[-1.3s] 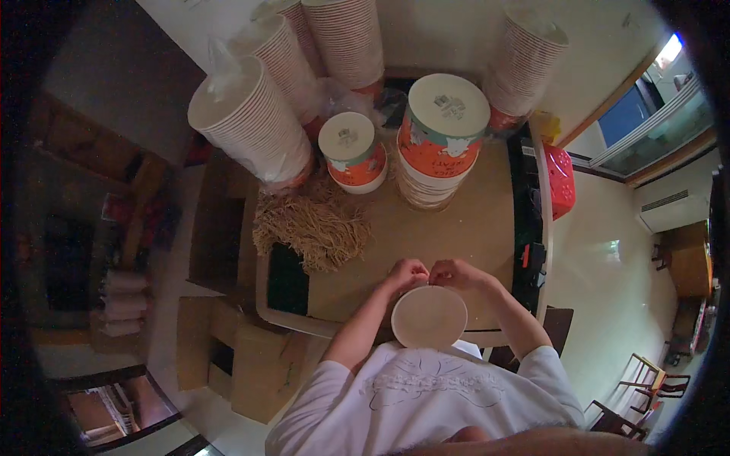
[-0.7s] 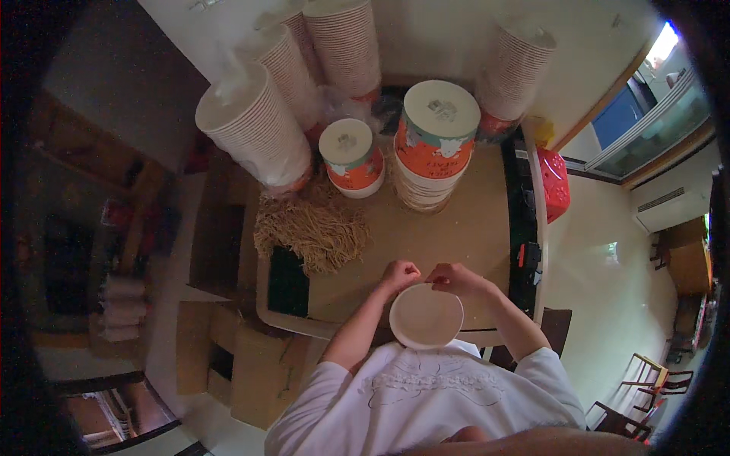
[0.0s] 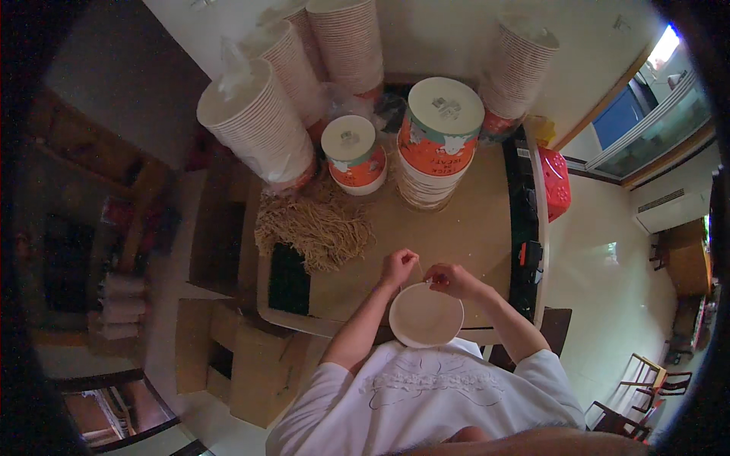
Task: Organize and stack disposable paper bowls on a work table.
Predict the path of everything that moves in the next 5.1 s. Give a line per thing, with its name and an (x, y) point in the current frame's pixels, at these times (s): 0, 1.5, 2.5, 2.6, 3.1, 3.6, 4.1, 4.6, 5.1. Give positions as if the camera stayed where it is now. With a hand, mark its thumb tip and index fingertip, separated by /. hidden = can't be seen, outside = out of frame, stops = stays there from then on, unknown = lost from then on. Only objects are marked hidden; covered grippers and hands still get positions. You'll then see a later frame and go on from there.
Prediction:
orange and teal paper bowl: (427, 315) (427, 287) stops
piece of brown twine: (421, 270) (422, 286) (430, 290) (430, 291) (418, 277) (419, 276) (417, 276) (417, 277) (406, 265)
left hand: (415, 258)/(414, 257) (416, 273)/(416, 268) (433, 325)/(436, 323) (432, 327)/(433, 326) (414, 284)/(411, 276) (415, 273)/(415, 274) (413, 272)/(411, 285) (412, 276)/(413, 278) (390, 260)/(395, 254)
right hand: (433, 288)/(430, 280) (469, 305)/(471, 300) (432, 263)/(431, 261) (434, 260)/(433, 257) (429, 272)/(428, 271) (424, 278)/(426, 279) (424, 281)/(425, 280) (423, 280)/(424, 280) (411, 271)/(411, 268)

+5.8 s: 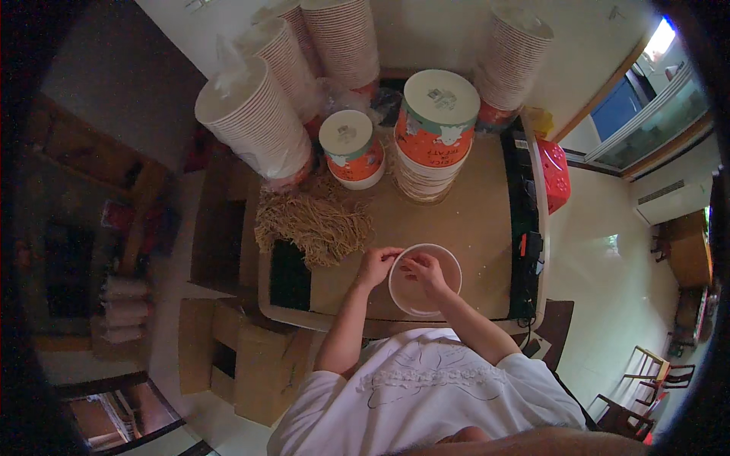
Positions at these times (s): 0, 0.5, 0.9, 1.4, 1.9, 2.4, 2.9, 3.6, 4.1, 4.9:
orange and teal paper bowl: (424, 280) (428, 280) (430, 280) (427, 285) (425, 294) (413, 304) (418, 305) (414, 303) (420, 304) (426, 307)
piece of brown twine: (401, 258) (403, 259) (404, 256) (407, 248) (413, 261) (417, 263) (417, 265) (419, 263) (424, 261) (429, 265)
left hand: (394, 258)/(401, 250) (395, 260)/(402, 253) (399, 253)/(399, 252) (400, 241)/(399, 238) (418, 272)/(420, 271) (413, 251)/(412, 252) (408, 256)/(409, 256) (411, 263)/(412, 263) (421, 265)/(419, 263) (424, 261)/(427, 264)
right hand: (408, 260)/(405, 260) (407, 261)/(405, 262) (409, 264)/(406, 263) (407, 252)/(405, 247) (418, 252)/(420, 251) (420, 263)/(421, 263) (424, 261)/(424, 265) (423, 261)/(423, 264) (422, 252)/(422, 256) (433, 262)/(432, 264)

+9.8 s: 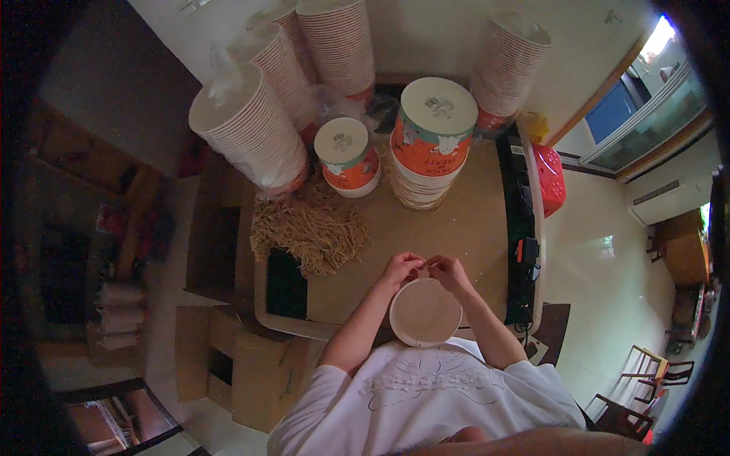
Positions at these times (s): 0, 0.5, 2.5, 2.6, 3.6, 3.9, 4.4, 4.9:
right hand: (430, 269)/(428, 268) (431, 267)/(430, 266) (429, 263)/(429, 266) (430, 262)/(430, 264) (432, 268)/(431, 269) (431, 265)/(431, 266) (434, 268)/(432, 268) (442, 277)/(441, 282)

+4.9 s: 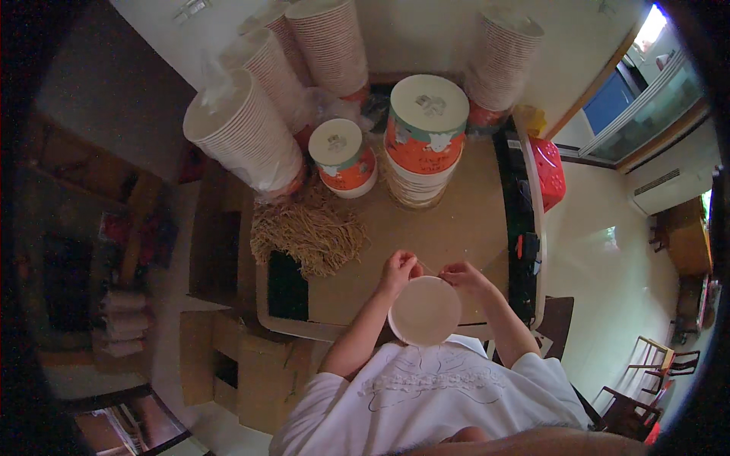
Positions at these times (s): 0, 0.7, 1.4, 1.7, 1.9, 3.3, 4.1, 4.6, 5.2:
left hand: (415, 258)/(414, 256) (434, 279)/(428, 279) (435, 269)/(433, 269) (436, 263)/(434, 261) (433, 262)/(430, 261) (437, 267)/(435, 268) (432, 265)/(428, 266) stops
right hand: (442, 275)/(441, 280) (442, 269)/(437, 262) (446, 271)/(442, 261) (444, 275)/(442, 271) (443, 276)/(441, 273) (448, 283)/(443, 281) (446, 287)/(443, 290) (443, 289)/(440, 291) (441, 283)/(436, 285)

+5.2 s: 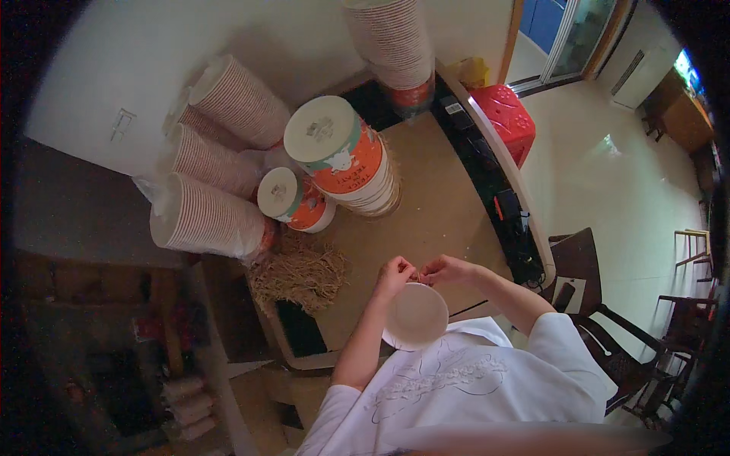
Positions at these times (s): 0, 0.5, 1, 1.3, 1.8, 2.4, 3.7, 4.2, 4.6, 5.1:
orange and teal paper bowl: (415, 316) (417, 316) (417, 315) (416, 314) (418, 315) (415, 310) (372, 167) (345, 90) (333, 100) (344, 109)
piece of brown twine: (417, 276) (417, 274) (417, 274) (418, 270) (418, 272) (405, 270) (401, 219) hidden hidden hidden
left hand: (412, 268)/(409, 269) (410, 263)/(407, 265) (411, 262)/(408, 265) (412, 261)/(409, 265) (410, 259)/(408, 263) (395, 279)/(390, 270) (327, 234)/(302, 216) (330, 161)/(304, 153) (336, 162)/(319, 152) (346, 167)/(330, 153)
right hand: (423, 280)/(421, 283) (424, 283)/(425, 286) (426, 280)/(426, 285) (426, 274)/(426, 279) (425, 280)/(426, 284) (416, 266)/(414, 265) (462, 160)/(442, 130) (420, 98)/(411, 86) (405, 103)/(397, 92) (409, 115)/(400, 112)

